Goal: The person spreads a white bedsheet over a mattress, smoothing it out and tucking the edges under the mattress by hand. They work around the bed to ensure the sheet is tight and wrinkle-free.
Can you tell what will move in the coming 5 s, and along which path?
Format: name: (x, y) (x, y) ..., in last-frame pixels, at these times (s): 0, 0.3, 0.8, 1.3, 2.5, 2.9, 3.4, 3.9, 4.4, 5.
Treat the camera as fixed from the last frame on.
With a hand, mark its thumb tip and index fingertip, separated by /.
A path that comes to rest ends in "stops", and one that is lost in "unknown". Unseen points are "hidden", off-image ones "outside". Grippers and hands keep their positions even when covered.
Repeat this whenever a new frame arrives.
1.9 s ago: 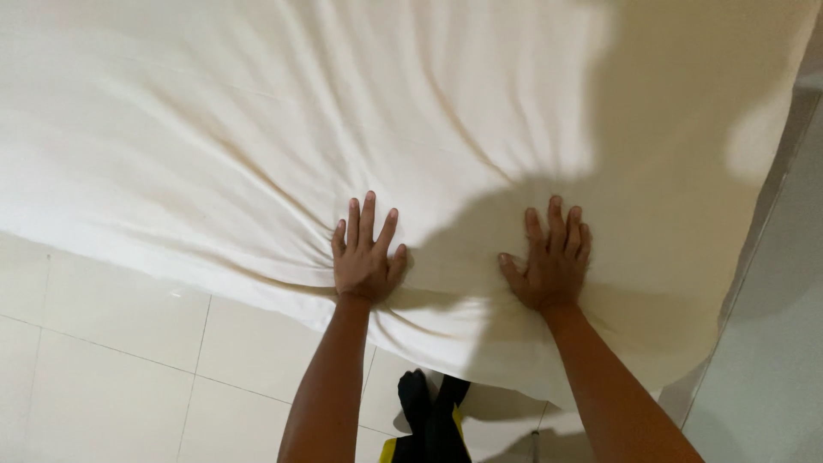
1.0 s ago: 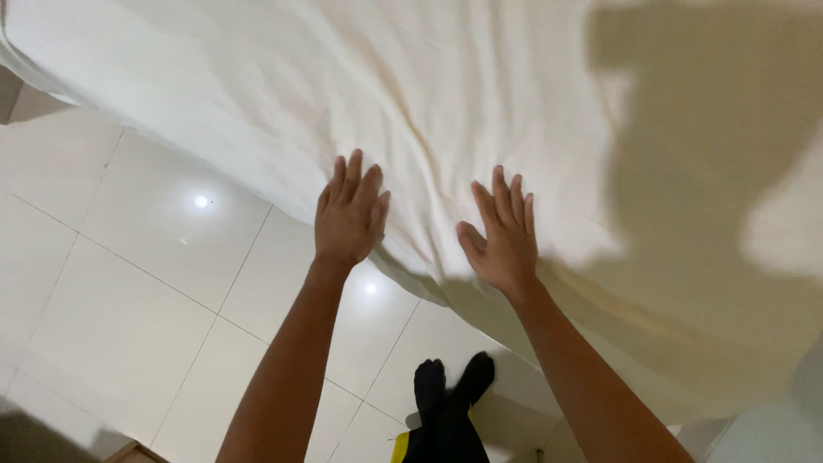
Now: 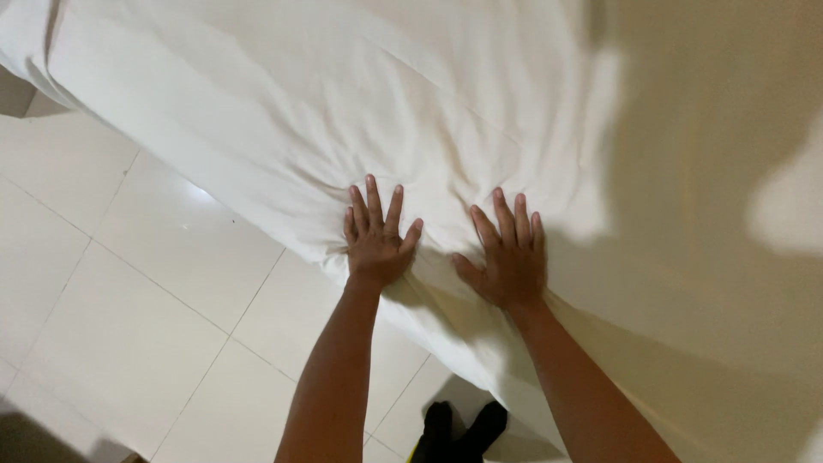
white bedsheet: (489, 129) (477, 107) (437, 88) (412, 93) (445, 111) (449, 94) (454, 71) (454, 103) (419, 91) (401, 66)
left hand: (419, 225)/(398, 185) (419, 226)/(397, 185) (407, 216)/(387, 178) (403, 208)/(383, 168) (404, 205)/(401, 179) (410, 208)/(399, 178) (447, 292)/(455, 242) (436, 241)/(446, 226) (404, 247)/(408, 242) (333, 208)/(332, 157)
right hand: (454, 258)/(476, 208) (456, 250)/(475, 204) (450, 239)/(469, 192) (443, 229)/(461, 183) (462, 224)/(476, 182) (468, 223)/(481, 179) (489, 209)/(508, 168) (464, 248)/(508, 192) (443, 288)/(445, 253) (455, 279)/(454, 249)

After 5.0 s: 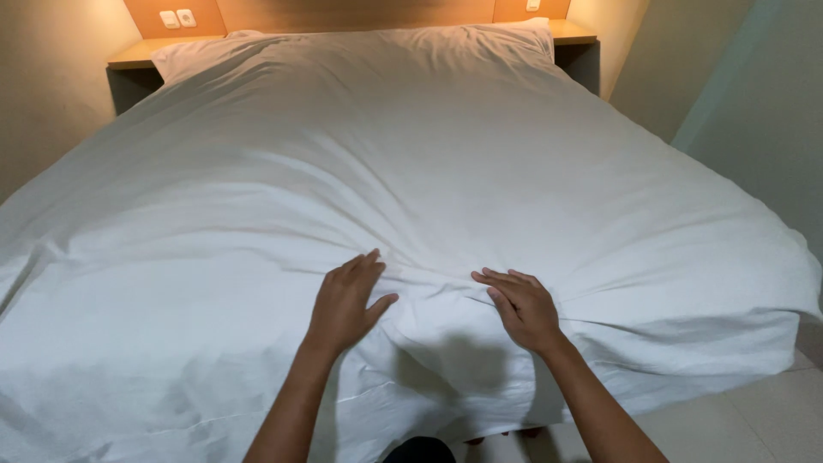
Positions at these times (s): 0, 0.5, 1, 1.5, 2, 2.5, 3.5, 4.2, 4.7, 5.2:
white bedsheet: (405, 199) (379, 211) (364, 221) (345, 213) (347, 223) (348, 214) (356, 214) (375, 214) (384, 206) (405, 214)
left hand: (398, 297)/(384, 268) (364, 300)/(370, 291) (365, 310)/(370, 302) (304, 300)/(294, 273) (298, 330)/(300, 319) (249, 323)/(252, 308) (362, 295)/(352, 272) (354, 314)/(360, 305) (367, 315)/(369, 302) (553, 335)/(560, 283)
right hand: (489, 287)/(476, 276) (480, 295)/(472, 284) (392, 319)/(388, 285) (376, 302)/(362, 284) (374, 307)/(364, 287) (375, 296)/(368, 280) (380, 296)/(369, 284) (460, 277)/(453, 257) (507, 310)/(494, 294) (579, 328)/(570, 286)

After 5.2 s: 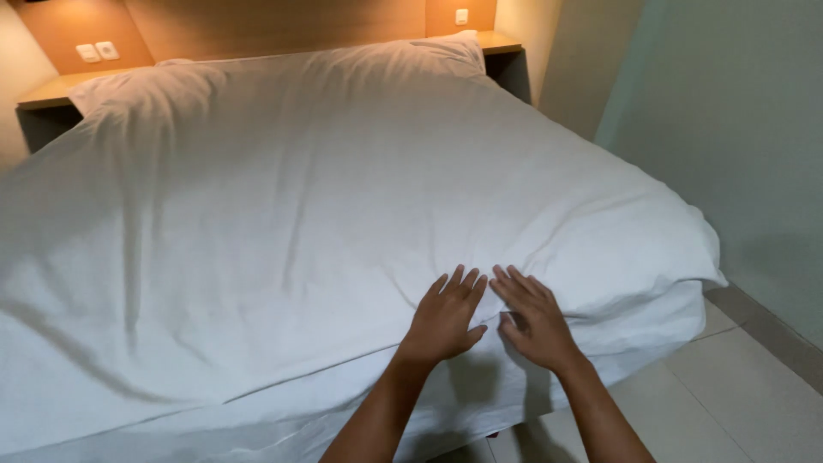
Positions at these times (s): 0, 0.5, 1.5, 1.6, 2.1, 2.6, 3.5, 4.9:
white bedsheet: (328, 225) (350, 211) (409, 206) (416, 207) (445, 190) (464, 188) (501, 188) (507, 197)
left hand: (482, 328)/(483, 278) (531, 313)/(544, 281) (642, 314)/(631, 276) (654, 310)/(642, 268) (650, 288)/(648, 276) (661, 288)/(660, 284) (761, 323)/(756, 282) (756, 341)/(756, 307)
right hand: (503, 318)/(491, 279) (566, 311)/(557, 292) (653, 324)/(649, 301) (663, 319)/(663, 293) (682, 289)/(674, 271) (697, 285)/(691, 273) (779, 317)/(777, 292) (783, 343)/(800, 314)

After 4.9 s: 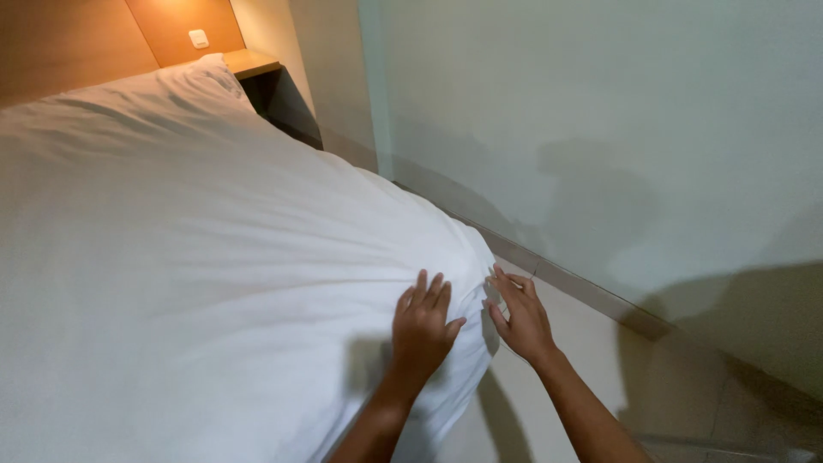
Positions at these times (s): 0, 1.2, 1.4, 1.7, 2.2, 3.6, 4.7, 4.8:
white bedsheet: (174, 264) (87, 296) (85, 301) (73, 308) (25, 332) (28, 369) outside (0, 372)
left hand: (460, 319)/(452, 288) (360, 338)/(345, 307) (341, 332)/(339, 321) (342, 338)/(345, 332) (271, 380)/(262, 344) (255, 386)/(256, 371) (219, 396)/(221, 385) (223, 397)/(225, 389)
right hand: (487, 305)/(490, 275) (442, 306)/(431, 294) (436, 303)/(426, 287) (390, 329)/(386, 291) (333, 344)/(321, 318) (317, 349)/(313, 309) (237, 407)/(215, 367) (235, 390)/(209, 367)

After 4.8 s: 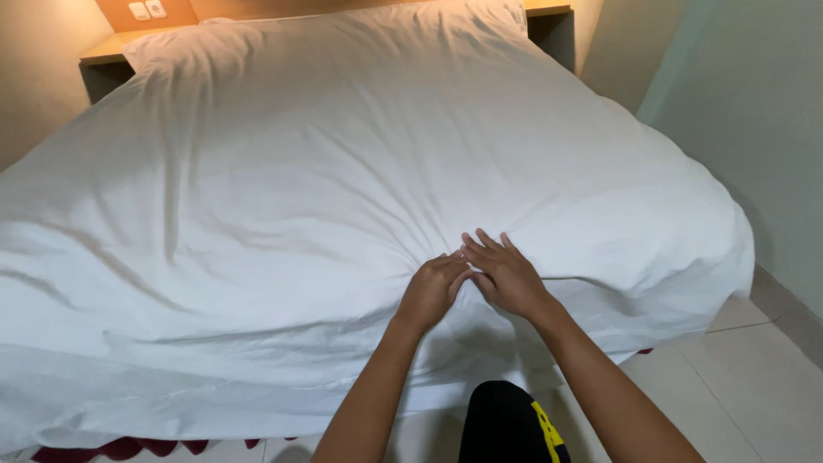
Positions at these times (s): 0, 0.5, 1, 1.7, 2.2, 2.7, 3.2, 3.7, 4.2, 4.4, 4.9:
white bedsheet: (360, 186) (349, 183) (340, 190) (344, 192) (331, 191) (310, 194) (308, 192) (300, 189) (309, 170) (312, 157) (305, 130)
left hand: (466, 276)/(468, 271) (403, 269)/(401, 261) (404, 267)/(401, 260) (367, 280)/(368, 274) (314, 290)/(306, 276) (295, 292)/(295, 285) (251, 307)/(237, 282) (233, 311)/(216, 281) (218, 304)/(222, 295) (216, 301)/(220, 292) (213, 294)/(213, 291)
right hand: (472, 276)/(461, 249) (472, 263)/(464, 241) (435, 280)/(429, 249) (435, 270)/(424, 264) (433, 267)/(423, 261) (386, 286)/(384, 257) (308, 290)/(293, 275) (302, 289)/(283, 274) (302, 280)/(286, 271) (300, 276)/(285, 266) (297, 285)/(281, 265)

